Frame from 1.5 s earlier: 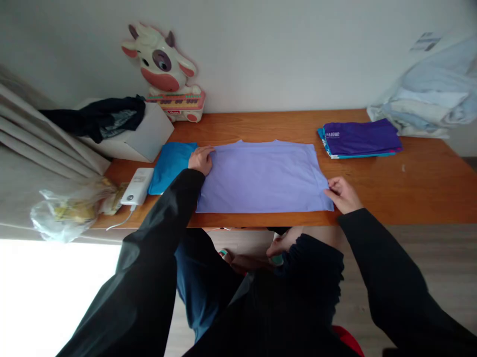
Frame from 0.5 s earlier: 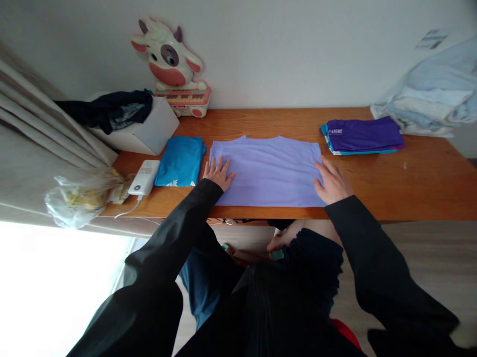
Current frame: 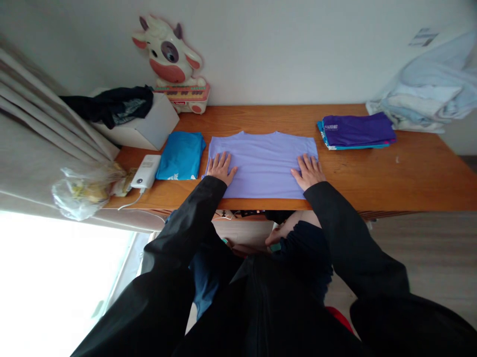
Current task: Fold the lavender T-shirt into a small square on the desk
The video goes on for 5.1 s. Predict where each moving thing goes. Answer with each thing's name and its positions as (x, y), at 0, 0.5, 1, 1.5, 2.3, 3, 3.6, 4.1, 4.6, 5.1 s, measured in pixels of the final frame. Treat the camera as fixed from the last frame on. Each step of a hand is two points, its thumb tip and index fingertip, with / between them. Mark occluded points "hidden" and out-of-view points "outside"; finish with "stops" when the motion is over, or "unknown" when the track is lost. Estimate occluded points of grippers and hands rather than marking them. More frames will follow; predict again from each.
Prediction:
left hand: (236, 168)/(230, 155) (240, 173)/(230, 156) (235, 170)/(230, 156) (235, 171)/(230, 157) (216, 190)/(214, 181) (203, 208)/(204, 206) (196, 203)/(195, 202) (194, 196)/(192, 194) (193, 197)/(190, 196) (192, 198)/(190, 198)

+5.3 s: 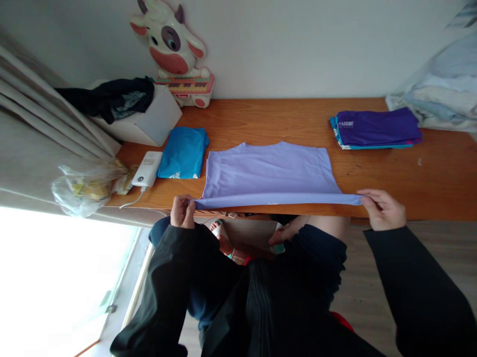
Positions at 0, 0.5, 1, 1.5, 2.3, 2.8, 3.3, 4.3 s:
left hand: (195, 200)/(192, 202) (196, 195)/(191, 196) (205, 159)/(202, 158) (210, 160)/(206, 155) (213, 165)/(214, 155) (212, 171)/(216, 156) (214, 163)/(210, 159) (211, 158)/(209, 161)
right hand: (360, 198)/(358, 193) (357, 194)/(356, 192) (336, 155)/(335, 154) (327, 159)/(335, 152) (327, 164)/(322, 152) (325, 168)/(319, 154) (325, 159)/(327, 159) (326, 159)/(329, 164)

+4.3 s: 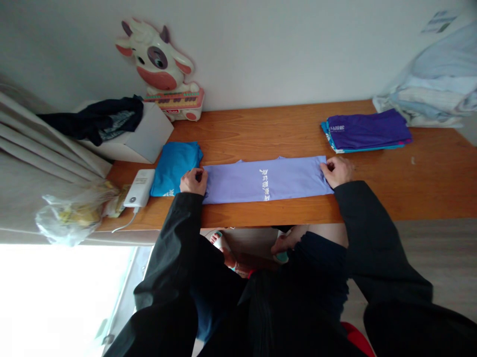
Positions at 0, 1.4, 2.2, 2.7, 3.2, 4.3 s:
left hand: (206, 171)/(204, 174) (202, 173)/(207, 170) (219, 182)/(221, 167) (247, 176)/(239, 161) (247, 186)/(240, 170) (247, 186)/(238, 170)
right hand: (322, 164)/(326, 169) (329, 162)/(321, 162) (303, 171)/(305, 156) (283, 173)/(289, 157) (285, 184)/(291, 166) (292, 182)/(293, 166)

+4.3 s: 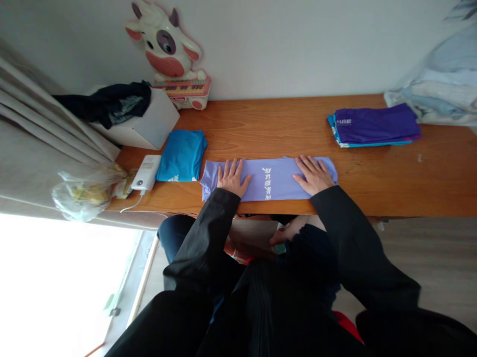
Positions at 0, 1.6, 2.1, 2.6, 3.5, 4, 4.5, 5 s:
lavender T-shirt: (268, 179) (265, 189) (266, 190) (264, 199) (255, 186) (244, 182) (278, 185) (279, 180)
left hand: (249, 176)/(241, 160) (210, 210)/(192, 202) unknown
right hand: (294, 174)/(296, 158) (292, 184)/(294, 165) (292, 184)/(294, 166) (291, 187)/(290, 169) (273, 179)/(263, 167) (267, 173)/(254, 168) (306, 165)/(279, 167) (313, 156)/(289, 154)

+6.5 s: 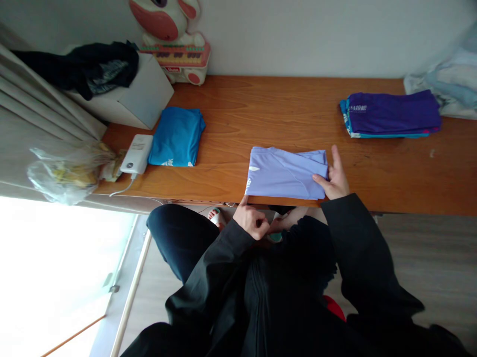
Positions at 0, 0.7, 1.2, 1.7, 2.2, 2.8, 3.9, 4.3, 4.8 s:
left hand: (267, 222)/(258, 230) (267, 221)/(257, 230) (269, 219)/(257, 229) (268, 218)/(257, 228) (267, 217)/(255, 228) (269, 218)/(255, 228) (269, 174)/(272, 173) (274, 169)/(270, 151) (273, 170)/(270, 151)
right hand: (310, 177)/(336, 145) (312, 175)/(337, 145) (314, 174)/(339, 145) (316, 174)/(338, 147) (314, 173)/(333, 148) (304, 167)/(306, 149) (286, 171)/(291, 153) stops

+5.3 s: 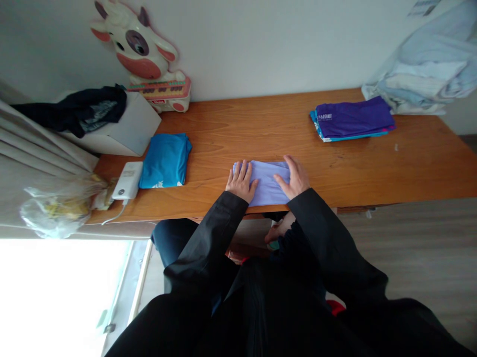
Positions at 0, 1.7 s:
right hand: (276, 175)/(284, 157) (294, 178)/(290, 177)

